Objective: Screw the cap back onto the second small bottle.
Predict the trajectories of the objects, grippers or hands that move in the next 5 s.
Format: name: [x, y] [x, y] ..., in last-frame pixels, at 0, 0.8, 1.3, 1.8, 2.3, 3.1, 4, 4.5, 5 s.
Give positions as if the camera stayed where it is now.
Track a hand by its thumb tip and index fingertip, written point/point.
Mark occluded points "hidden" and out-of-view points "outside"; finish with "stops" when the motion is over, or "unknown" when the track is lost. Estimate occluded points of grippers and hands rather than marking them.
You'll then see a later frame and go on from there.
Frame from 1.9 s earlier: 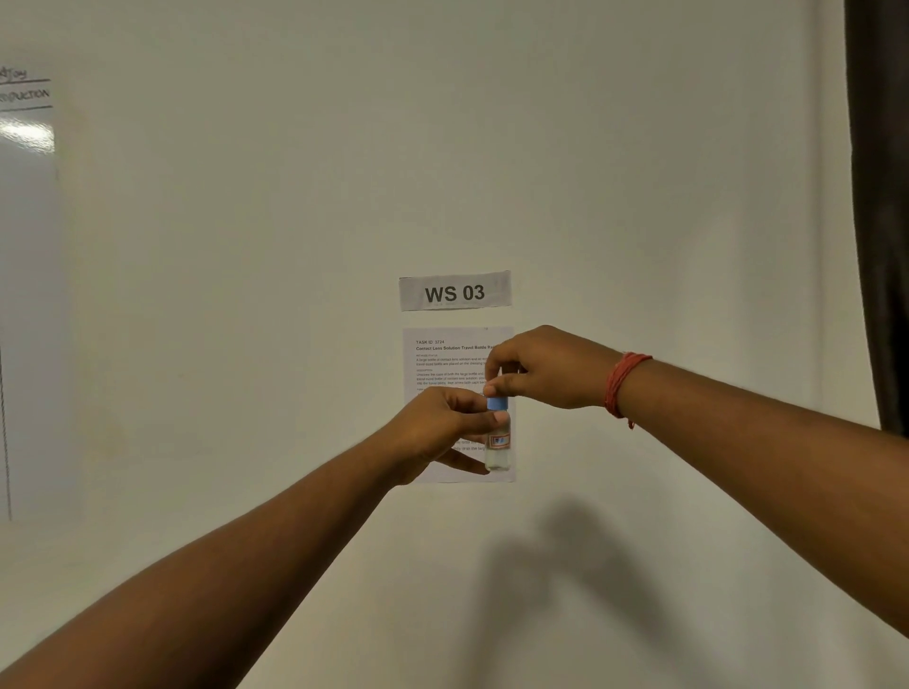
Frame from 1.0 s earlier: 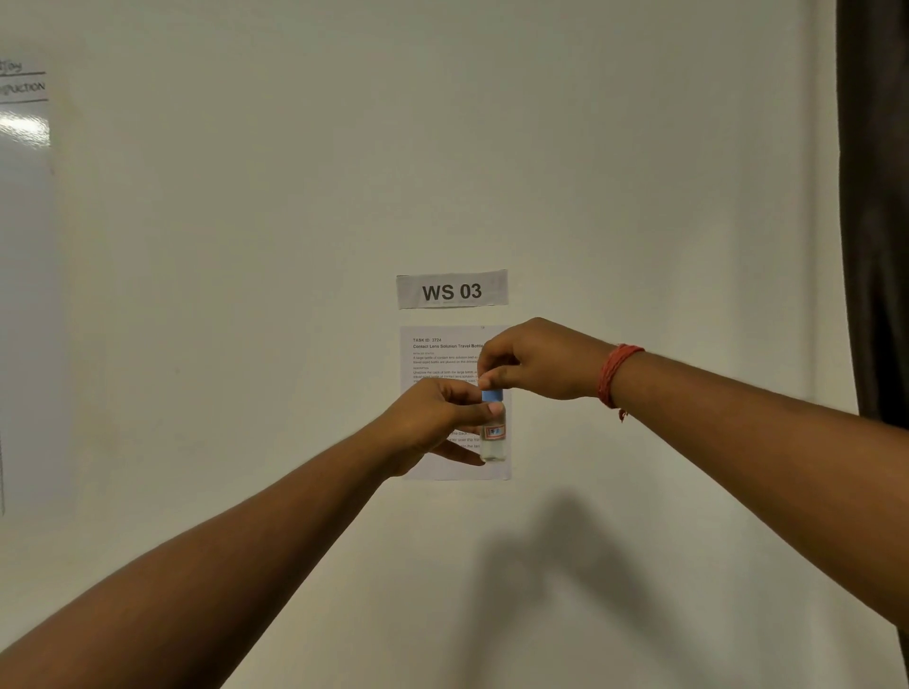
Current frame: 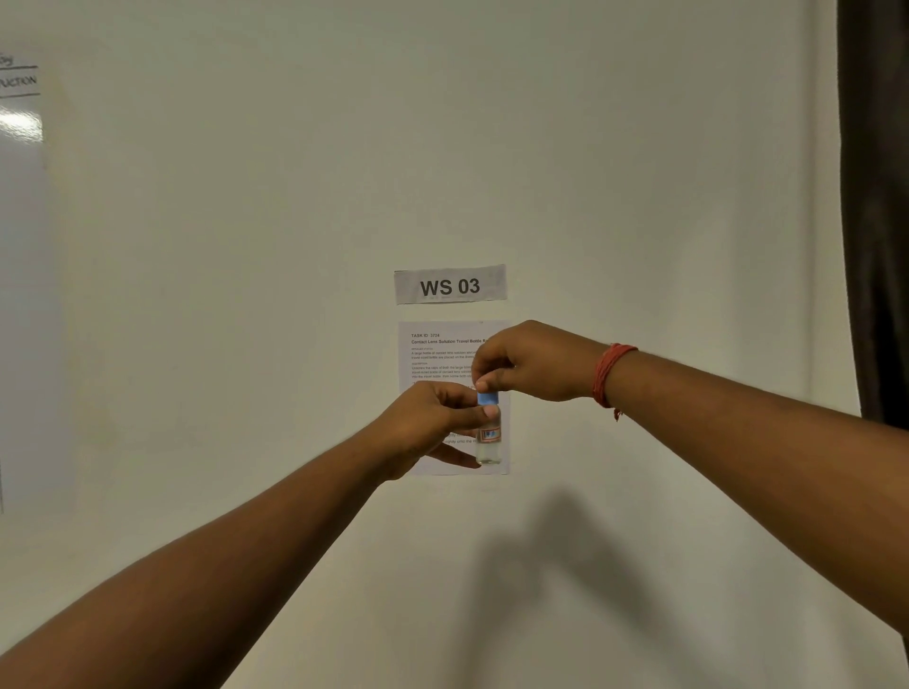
small clear bottle: [489, 435] [488, 436] [486, 437] [486, 438] [488, 434] [483, 451] outside outside outside
small blue cap: [487, 395] [487, 395] [485, 397] [485, 401] [486, 398] [481, 417] outside outside outside
left hand: [490, 411]/[497, 409] [489, 413]/[495, 411] [488, 414]/[494, 413] [489, 415]/[495, 414] [490, 412]/[496, 414] [486, 432]/[492, 427] outside outside outside
right hand: [476, 380]/[475, 382] [481, 381]/[467, 378] [478, 385]/[468, 380] [478, 389]/[479, 393] [480, 384]/[482, 392] [479, 402]/[477, 405] outside outside outside

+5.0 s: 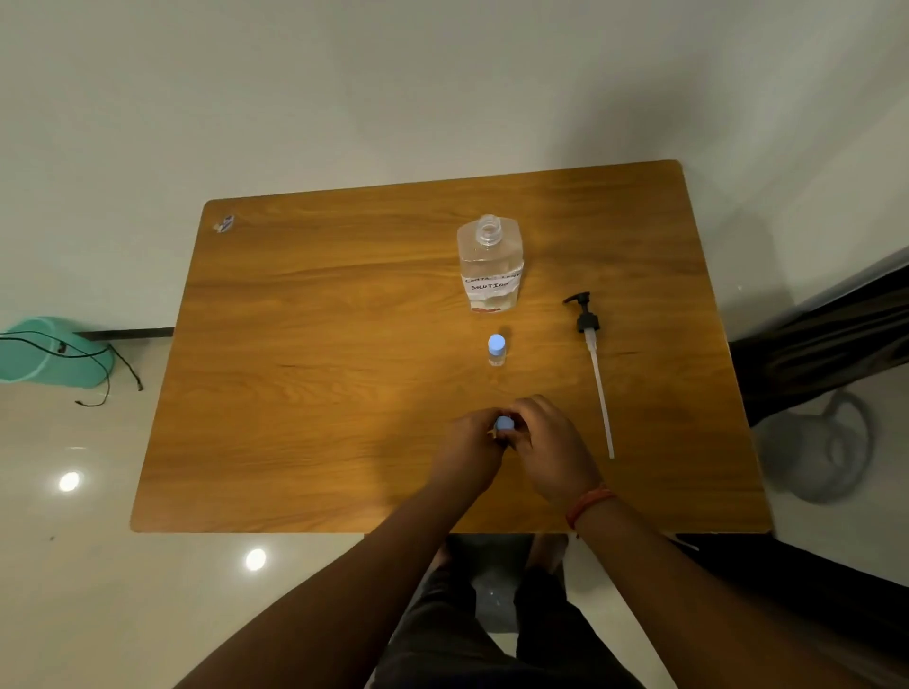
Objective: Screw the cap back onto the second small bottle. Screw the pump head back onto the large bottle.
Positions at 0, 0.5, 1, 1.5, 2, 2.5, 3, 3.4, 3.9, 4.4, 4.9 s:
large clear labelled solution bottle: [491, 266] [491, 266] [491, 266] [491, 266] [492, 262] [494, 256] [484, 83] hidden hidden hidden hidden
black pump head with tube: [588, 321] [588, 321] [588, 321] [588, 319] [590, 318] [596, 277] outside hidden hidden hidden hidden
left hand: [506, 432]/[514, 414] [500, 437]/[506, 410] [456, 409]/[447, 380] [486, 293]/[440, 244] [493, 270]/[474, 221] [493, 252]/[478, 207] outside unknown
right hand: [501, 423]/[498, 409] [503, 433]/[499, 412] [557, 393]/[561, 375] [578, 319]/[603, 309] [576, 320]/[594, 311] [582, 279]/[596, 272] outside unknown

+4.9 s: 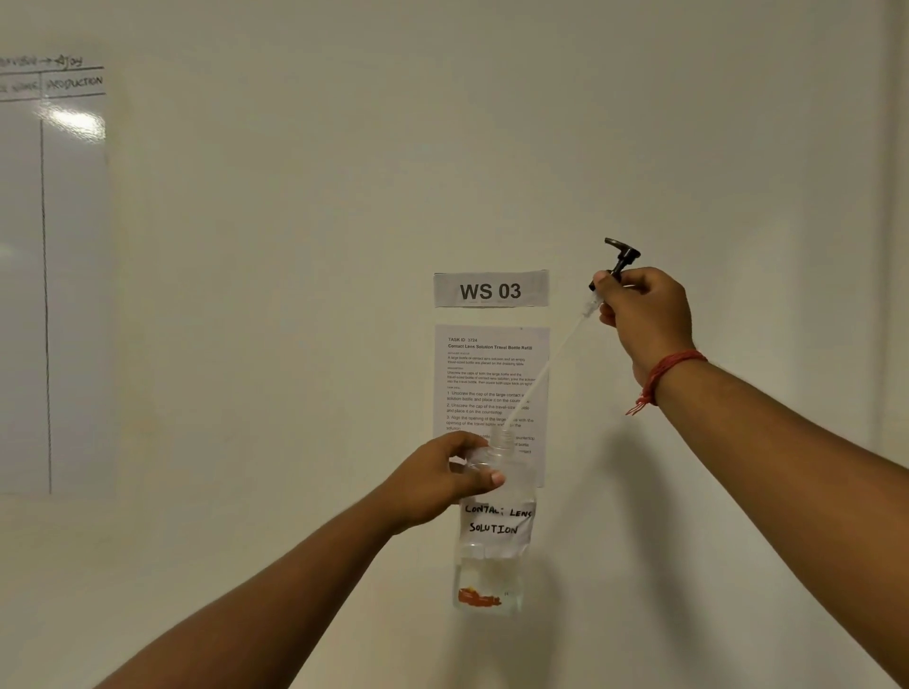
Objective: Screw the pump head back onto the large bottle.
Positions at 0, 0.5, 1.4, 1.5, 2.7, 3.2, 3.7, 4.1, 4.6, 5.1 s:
large clear labelled solution bottle: [494, 528] [507, 513] [514, 499] [514, 500] [518, 502] stops
black pump head with tube: [606, 278] [541, 321] [514, 398] [514, 399] [517, 401] stops
left hand: [502, 472]/[491, 443] [512, 457]/[502, 431] [515, 444]/[505, 423] [515, 446]/[506, 424] [519, 449]/[508, 427] [521, 447]/[509, 422] [522, 446]/[509, 420] [523, 448]/[511, 424] stops
right hand: [600, 270]/[605, 282] [534, 324]/[535, 320] [511, 407]/[504, 388] [510, 407]/[507, 389] [515, 410]/[510, 390] [526, 402]/[514, 385] [528, 394]/[514, 379] [519, 396]/[518, 382] [523, 396]/[518, 383] [525, 403]/[522, 385]

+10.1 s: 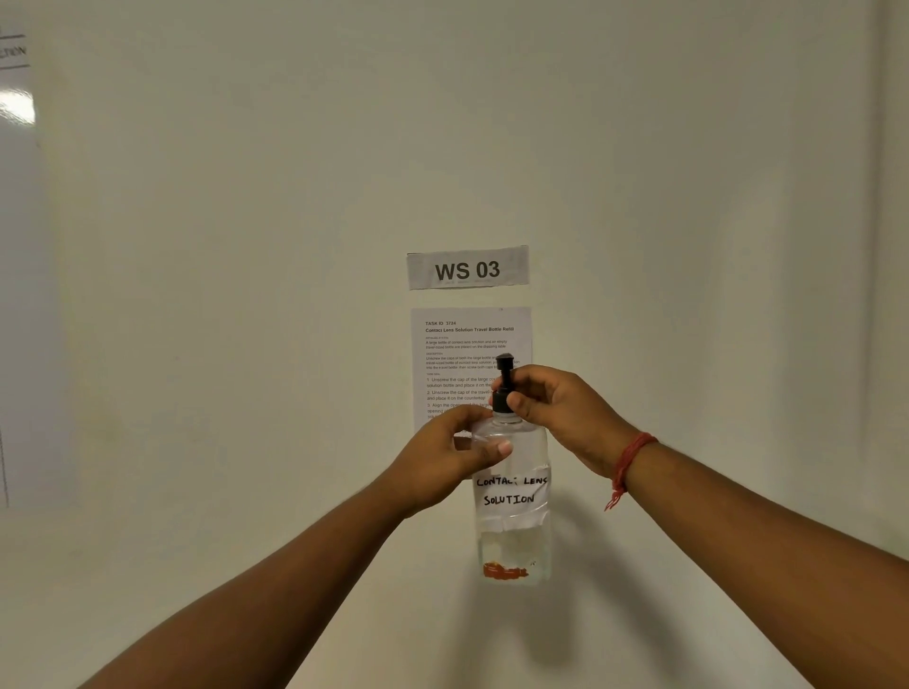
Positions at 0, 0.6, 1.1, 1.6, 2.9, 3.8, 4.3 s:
large clear labelled solution bottle: [513, 499] [512, 501] [509, 506] [509, 566] outside outside outside
black pump head with tube: [504, 395] [504, 399] [500, 408] [507, 472] outside stops
left hand: [508, 441]/[498, 416] [513, 449]/[495, 420] [509, 456]/[493, 430] [511, 521]/[493, 488] outside outside outside
right hand: [508, 399]/[496, 384] [502, 403]/[497, 388] [504, 410]/[498, 390] [510, 479]/[494, 482] outside outside outside

